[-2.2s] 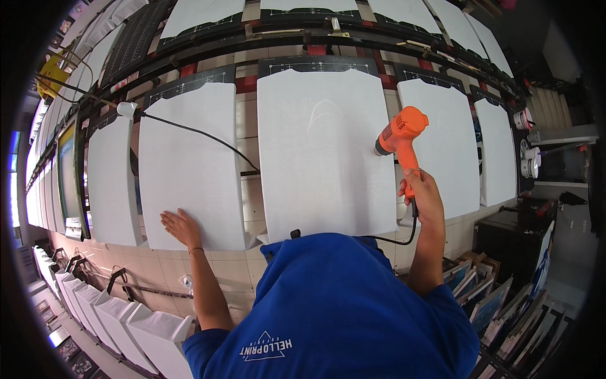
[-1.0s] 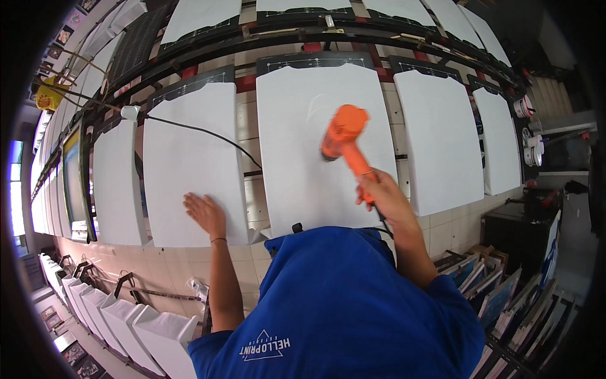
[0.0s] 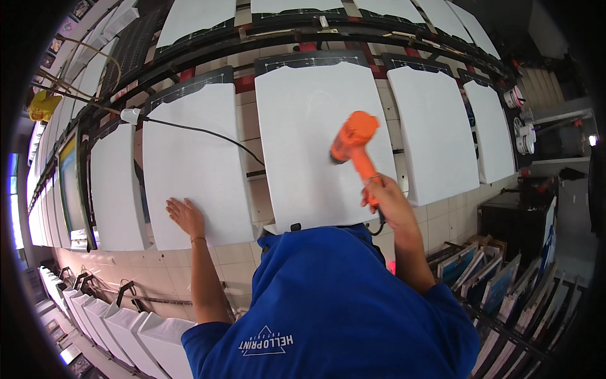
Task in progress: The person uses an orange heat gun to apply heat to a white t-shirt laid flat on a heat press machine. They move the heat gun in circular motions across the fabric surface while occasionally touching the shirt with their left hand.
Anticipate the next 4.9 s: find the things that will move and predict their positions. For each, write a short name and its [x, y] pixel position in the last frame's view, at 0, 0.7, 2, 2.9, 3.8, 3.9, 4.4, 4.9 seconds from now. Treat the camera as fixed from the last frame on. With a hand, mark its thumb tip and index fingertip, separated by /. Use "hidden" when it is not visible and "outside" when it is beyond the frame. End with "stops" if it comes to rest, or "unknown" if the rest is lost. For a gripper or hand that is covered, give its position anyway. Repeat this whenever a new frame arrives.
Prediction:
orange heat gun: [356, 142] [389, 147] [300, 168] [328, 176] [349, 172] [355, 157] [355, 158] [367, 171]
black power cord with white socket: [204, 131] [204, 131] [194, 179] [194, 208] [242, 228] [247, 232] [242, 208] [236, 200]
left hand: [186, 200]/[171, 199] [220, 145]/[207, 137] [253, 207]/[245, 192] [262, 225]/[262, 224] [329, 239]/[329, 242] [331, 239]/[332, 242] [321, 225]/[324, 230] [313, 219]/[315, 223]
right hand: [365, 179]/[361, 183] [394, 181]/[390, 186] [327, 198]/[329, 201] [358, 203]/[359, 206] [376, 202]/[376, 205] [375, 192]/[374, 196] [378, 190]/[376, 194] [389, 202]/[386, 206]

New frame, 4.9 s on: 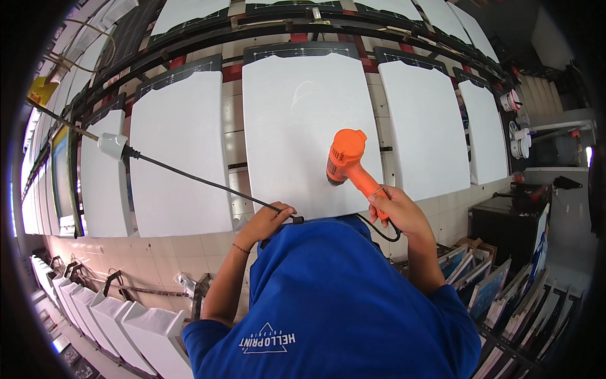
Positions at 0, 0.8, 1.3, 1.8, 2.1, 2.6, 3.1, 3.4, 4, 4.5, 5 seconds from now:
orange heat gun: [347, 161] [358, 145] [365, 158] [372, 167] [369, 140] [382, 155] [383, 153] [385, 151] [380, 131] [358, 110] [311, 108]
left hand: [291, 210]/[294, 214] [295, 165]/[286, 143] [289, 157]/[282, 134] [293, 174]/[291, 150] [295, 141]/[290, 120] [291, 142]/[289, 121] [302, 143]/[300, 121] [298, 174]/[301, 151] [304, 141]/[302, 119] [290, 163]/[288, 140] [292, 196]/[288, 171]
right hand: [369, 194]/[367, 199] [368, 183]/[365, 189] [376, 195]/[372, 201] [382, 206]/[378, 210] [376, 180]/[371, 186] [386, 194]/[381, 199] [389, 190]/[383, 194] [389, 188]/[384, 193] [386, 165]/[382, 173] [362, 145]/[361, 154] [327, 141]/[326, 148]

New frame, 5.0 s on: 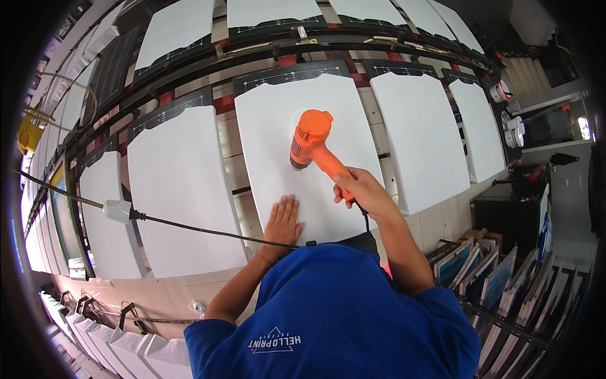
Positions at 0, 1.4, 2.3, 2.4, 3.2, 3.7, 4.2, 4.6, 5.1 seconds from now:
orange heat gun: [313, 144] [441, 168] [480, 96] [470, 86] [436, 80] [434, 84] [436, 94] [426, 87] [432, 96]
black power cord with white socket: [204, 230] [409, 210] [370, 199] [371, 194] [352, 182] stops
left hand: [301, 224]/[295, 201] [408, 222]/[409, 218] [385, 217]/[381, 219] [386, 211]/[383, 212] [372, 206]/[370, 211] stops
right hand: [334, 177]/[333, 182] [447, 205]/[437, 200] [493, 118]/[484, 123] [483, 104]/[475, 110] [450, 97]/[446, 102] [448, 104]/[444, 109] [453, 115]/[450, 119] [443, 108]/[439, 112] [451, 112]/[446, 117]

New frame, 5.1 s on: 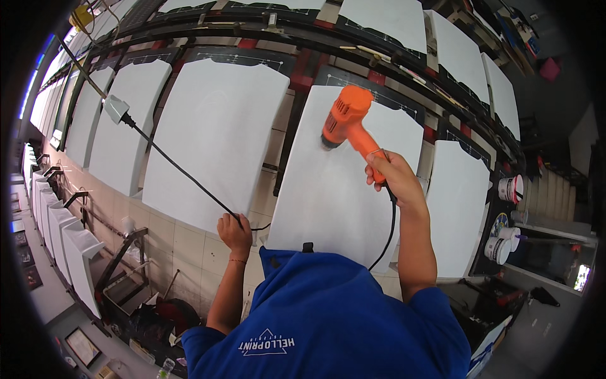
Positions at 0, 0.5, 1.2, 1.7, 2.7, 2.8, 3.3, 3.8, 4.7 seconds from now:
orange heat gun: [349, 121] [334, 131] [380, 123] [388, 118] [412, 127] [410, 123] [421, 137] [423, 143] [420, 167]
right hand: [368, 155]/[364, 161] [350, 171]/[349, 175] [386, 162]/[383, 167] [394, 154]/[390, 159] [416, 158]/[410, 163] [410, 156]/[404, 161] [425, 169]/[420, 173] [428, 174]/[422, 179] [416, 200]/[411, 204]

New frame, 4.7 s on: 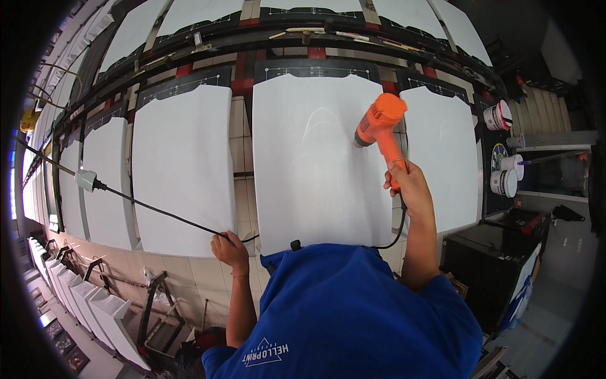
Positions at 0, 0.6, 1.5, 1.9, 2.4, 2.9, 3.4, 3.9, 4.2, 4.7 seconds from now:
orange heat gun: [382, 126] [397, 129] [342, 143] [298, 147] [278, 160] [396, 154] [287, 161] [398, 167] [338, 164] [340, 168]
right hand: [389, 162]/[386, 167] [406, 163]/[400, 168] [361, 179]/[356, 182] [312, 189]/[312, 191] [300, 203]/[301, 205] [398, 183]/[393, 188] [308, 204]/[306, 206] [399, 198]/[393, 200] [348, 208]/[345, 209] [353, 210]/[350, 210]

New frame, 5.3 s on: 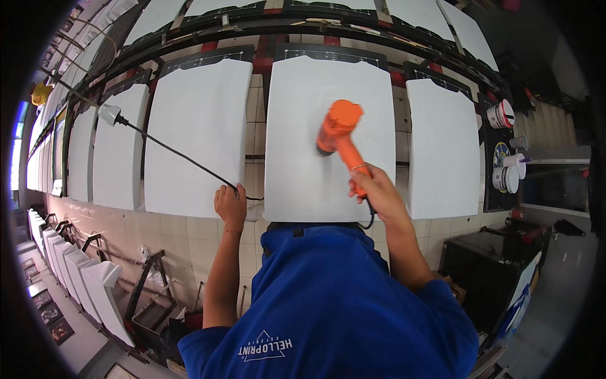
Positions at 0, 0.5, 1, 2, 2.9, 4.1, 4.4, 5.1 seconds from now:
orange heat gun: [339, 133] [320, 139] [404, 153] [362, 151] [302, 156] [315, 162] [319, 170] [343, 167]
right hand: [352, 170]/[349, 175] [340, 174]/[338, 178] [412, 185]/[406, 188] [380, 188]/[376, 191] [329, 188]/[327, 193] [343, 197]/[342, 200] [346, 206]/[345, 208] [366, 205]/[365, 206]

